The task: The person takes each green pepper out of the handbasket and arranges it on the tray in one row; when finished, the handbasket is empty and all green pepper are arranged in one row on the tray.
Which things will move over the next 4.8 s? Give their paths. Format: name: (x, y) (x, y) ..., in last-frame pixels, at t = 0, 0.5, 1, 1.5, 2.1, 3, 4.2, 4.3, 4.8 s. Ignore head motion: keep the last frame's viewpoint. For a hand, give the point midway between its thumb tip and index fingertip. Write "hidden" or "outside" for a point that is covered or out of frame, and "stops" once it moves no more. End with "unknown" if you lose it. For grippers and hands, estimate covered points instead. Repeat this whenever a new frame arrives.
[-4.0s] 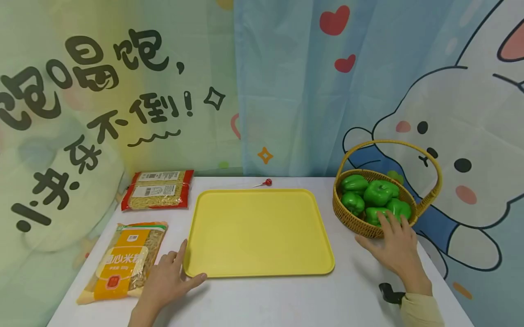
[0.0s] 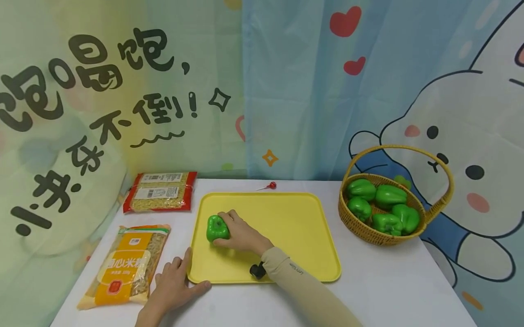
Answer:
green bell pepper: (218, 229) (199, 226) stops
green bell pepper: (386, 223) (386, 223) (386, 223) (386, 223) (386, 223) (385, 220) (378, 210) (372, 208) (333, 212)
right hand: (224, 226) (204, 223) (211, 220) (258, 210) (366, 208) (388, 214) (379, 202) (372, 202) (333, 208)

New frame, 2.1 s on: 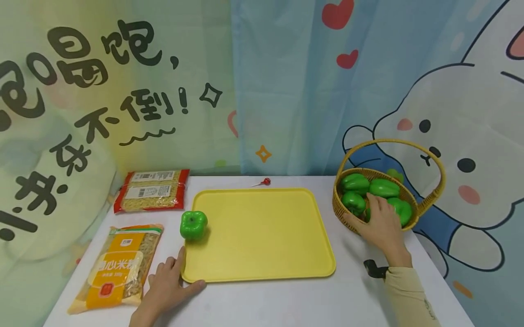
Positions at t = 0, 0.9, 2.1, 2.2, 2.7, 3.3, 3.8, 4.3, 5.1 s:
green bell pepper: (373, 215) (378, 215) (372, 206) (366, 204) (327, 208) (295, 223) (278, 222) (254, 222) (221, 222)
right hand: (360, 203) (381, 208) (372, 197) (366, 197) (328, 203) (292, 217) (278, 217) (255, 218) (222, 219)

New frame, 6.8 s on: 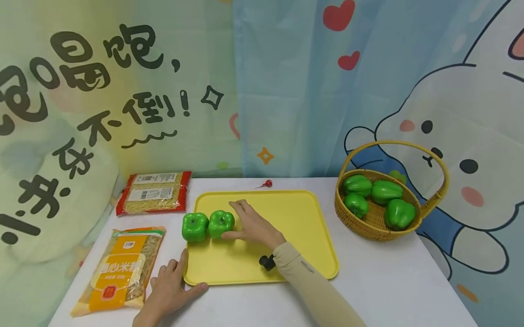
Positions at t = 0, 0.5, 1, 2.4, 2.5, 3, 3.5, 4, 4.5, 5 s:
green bell pepper: (355, 204) (355, 204) (355, 204) (355, 200) (355, 200) (359, 200) (363, 198) (357, 193) (324, 205) (299, 215)
right hand: (234, 218) (274, 204) (327, 195) (352, 195) (353, 195) (357, 194) (362, 194) (358, 190) (326, 201) (304, 213)

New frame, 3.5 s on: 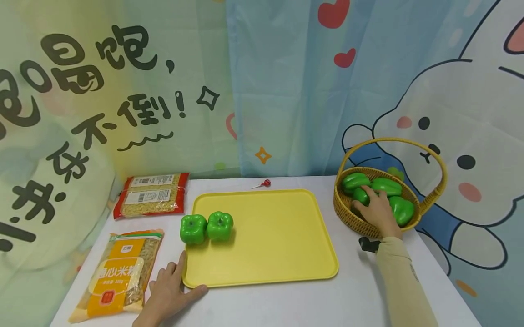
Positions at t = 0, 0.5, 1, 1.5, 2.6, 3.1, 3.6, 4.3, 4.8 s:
green bell pepper: (362, 196) (355, 191) (323, 204) (298, 215) (260, 223) (247, 227) stops
right hand: (361, 192) (356, 189) (324, 200) (302, 212) (261, 220) (250, 223) (248, 223) (258, 223) (300, 214)

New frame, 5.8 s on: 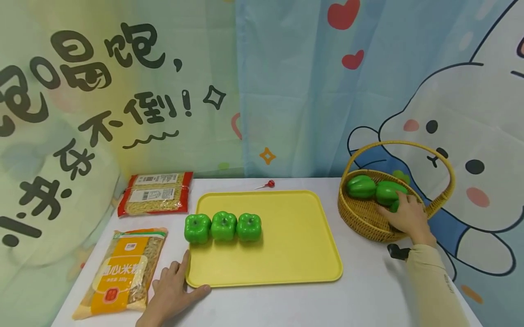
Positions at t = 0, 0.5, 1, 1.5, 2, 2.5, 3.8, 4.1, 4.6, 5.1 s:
green bell pepper: (401, 212) (400, 214) (399, 212) (395, 210) (378, 200) (349, 200) (290, 218) (284, 223) (277, 228) (274, 227)
right hand: (390, 198) (397, 202) (398, 207) (397, 204) (380, 198) (353, 197) (295, 212) (289, 218) (282, 225) (280, 223)

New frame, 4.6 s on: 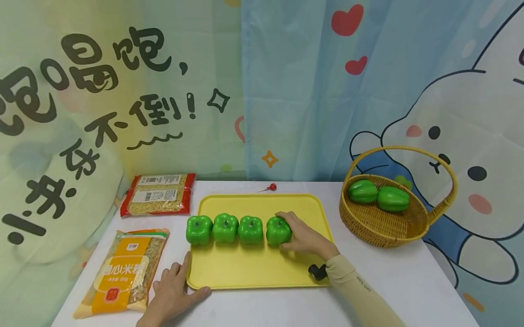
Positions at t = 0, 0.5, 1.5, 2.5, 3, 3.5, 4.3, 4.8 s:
right hand: (283, 228) (282, 226) (295, 221) (379, 187) (389, 188) stops

